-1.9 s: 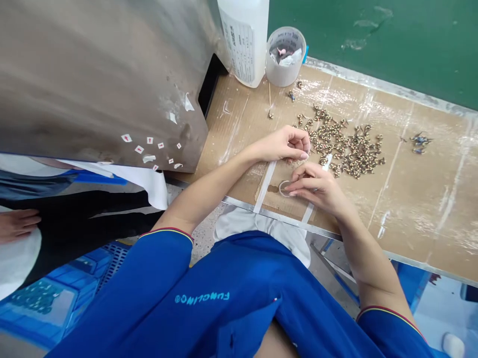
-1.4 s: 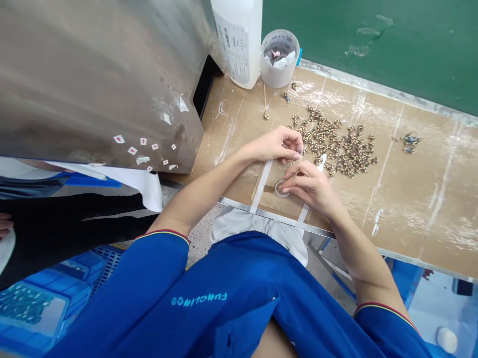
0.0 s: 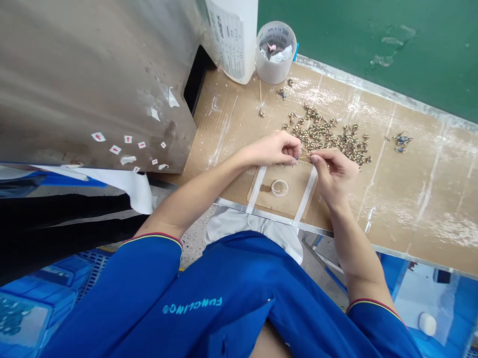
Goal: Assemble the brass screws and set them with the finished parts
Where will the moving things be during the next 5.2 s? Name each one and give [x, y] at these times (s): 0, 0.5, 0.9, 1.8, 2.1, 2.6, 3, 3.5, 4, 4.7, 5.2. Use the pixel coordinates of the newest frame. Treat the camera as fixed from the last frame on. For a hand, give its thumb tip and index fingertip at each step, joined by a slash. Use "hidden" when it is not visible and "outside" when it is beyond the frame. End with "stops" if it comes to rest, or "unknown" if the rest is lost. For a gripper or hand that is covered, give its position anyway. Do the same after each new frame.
thin wooden glue pick: [305, 158] [307, 167] [278, 188] stops
small blue-purple ornament: [297, 160] [296, 161] [296, 159] [294, 137] [303, 140] [304, 139] [303, 140] [302, 144] [303, 144] [300, 143] [296, 150]
small brass screw: hidden hidden hidden [292, 152] [318, 141] [308, 139] [307, 140] [307, 144] [307, 146] [304, 143] [298, 149]
left hand: [296, 166]/[295, 163] [295, 166]/[293, 162] [296, 163]/[294, 158] [297, 140]/[291, 137] [305, 143]/[302, 143] [306, 137]/[304, 141] [307, 137]/[300, 145] [308, 141]/[293, 147] [314, 142]/[294, 150] [305, 143]/[296, 149] [296, 149]/[284, 157]
right hand: [313, 155]/[308, 159] [314, 168]/[309, 171] [283, 193]/[278, 188] [294, 156]/[292, 158] [317, 137]/[319, 139] [312, 137]/[309, 140] [308, 138]/[307, 144] [307, 142]/[307, 149] [308, 143]/[308, 151] [306, 141]/[304, 143] [295, 146]/[302, 154]

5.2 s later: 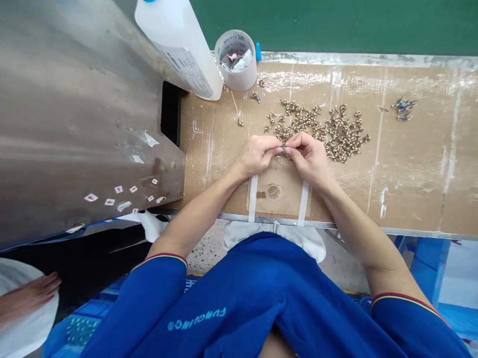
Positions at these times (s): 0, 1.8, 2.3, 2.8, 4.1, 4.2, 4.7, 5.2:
small blue-purple ornament: [282, 150] [406, 114] [406, 115] [408, 118] [409, 115] hidden hidden hidden
small brass screw: [285, 149] [410, 112] [409, 113] [410, 116] [412, 113] hidden hidden hidden
small blue-purple ornament: hidden hidden hidden hidden [226, 108] [246, 118] [279, 136] [281, 138]
right hand: [278, 149]/[289, 154] [407, 113]/[409, 112] [406, 117]/[406, 116] [405, 118]/[414, 117] [415, 115]/[418, 109] [423, 110]/[426, 103] [282, 202]/[275, 186] [272, 196]/[272, 197]

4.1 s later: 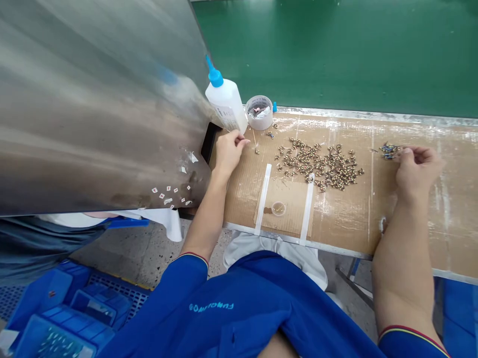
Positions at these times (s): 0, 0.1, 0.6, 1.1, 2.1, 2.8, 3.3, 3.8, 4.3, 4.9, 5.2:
thin wooden glue pick: [279, 208] [279, 208] [279, 208] [280, 206] [305, 171] [302, 170] [300, 171] [299, 172] [282, 206] stops
small blue-purple ornament: [249, 140] [262, 147] [287, 163] [289, 164] [293, 173] [294, 175] [294, 175] [294, 175] [293, 175] [288, 164] [289, 165]
left hand: [247, 142]/[247, 145] [260, 147]/[260, 150] [295, 160]/[285, 162] [293, 165]/[288, 164] [294, 175]/[292, 173] [295, 177]/[293, 176] [294, 177]/[292, 177] [294, 177]/[293, 176] [294, 177]/[292, 176] [293, 167]/[286, 163] [295, 168]/[288, 165]
right hand: [402, 155]/[403, 150] [407, 152]/[407, 146] [286, 213]/[281, 201] [278, 208]/[278, 211] [309, 165]/[309, 169] [304, 165]/[303, 168] [301, 167]/[301, 171] [298, 168]/[299, 173] [282, 205]/[285, 209] [293, 173]/[292, 173] [292, 175]/[291, 178]

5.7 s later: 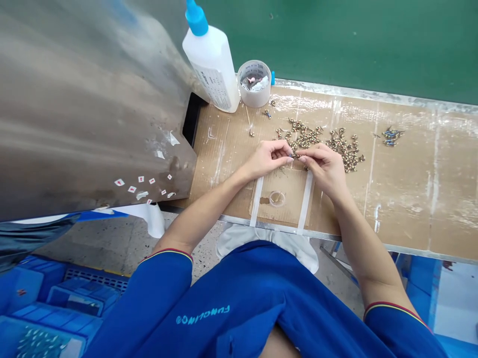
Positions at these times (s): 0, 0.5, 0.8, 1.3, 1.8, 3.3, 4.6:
small brass screw: [297, 155] [295, 157] [295, 157] [293, 160] [291, 163] [295, 160] [294, 159]
left hand: [297, 161]/[290, 159] [294, 161]/[291, 164] [295, 161]/[290, 164] [291, 164]/[285, 168] [289, 166]/[282, 171] [294, 162]/[289, 166] [293, 161]/[285, 169]
right hand: [299, 155]/[294, 157] [294, 154]/[299, 156] [293, 156]/[297, 157] [291, 162]/[293, 164] [290, 166]/[292, 168] [296, 162]/[295, 164] [295, 160]/[294, 163]

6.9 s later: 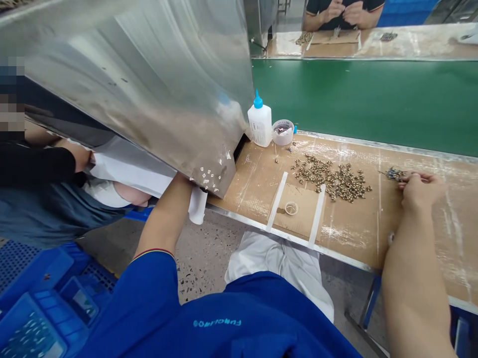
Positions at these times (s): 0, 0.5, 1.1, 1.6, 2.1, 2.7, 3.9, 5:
thin wooden glue pick: [291, 208] [291, 208] [291, 208] [291, 208] [291, 208] [291, 205] [319, 181] [317, 182]
small blue-purple ornament: hidden hidden [303, 177] [308, 176] [307, 175] [308, 176] [312, 185] [312, 186]

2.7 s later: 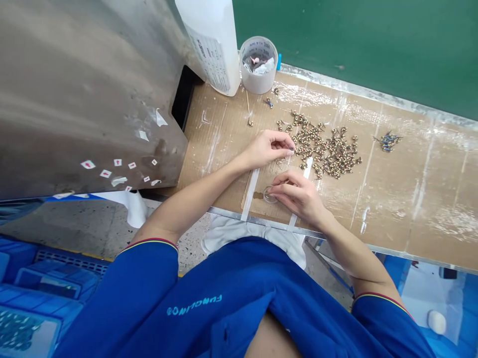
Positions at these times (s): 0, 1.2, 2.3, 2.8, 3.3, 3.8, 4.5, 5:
thin wooden glue pick: [270, 193] [307, 161] [304, 163] [296, 175] hidden hidden hidden hidden
small blue-purple ornament: [293, 151] [296, 163] [295, 164] [295, 164] [260, 113] hidden hidden [292, 149]
left hand: [294, 155]/[292, 154] [297, 168]/[295, 166] [293, 167]/[294, 167] [294, 168]/[295, 166] [261, 116]/[260, 119] [210, 93]/[211, 98] [223, 96]/[224, 103] [292, 149]/[289, 151]
right hand: [273, 191]/[267, 197] [320, 155]/[318, 159] [313, 157]/[309, 162] [297, 181]/[295, 184] [296, 170]/[292, 171] [303, 164]/[298, 168] [306, 159]/[300, 154] [306, 155]/[300, 154]

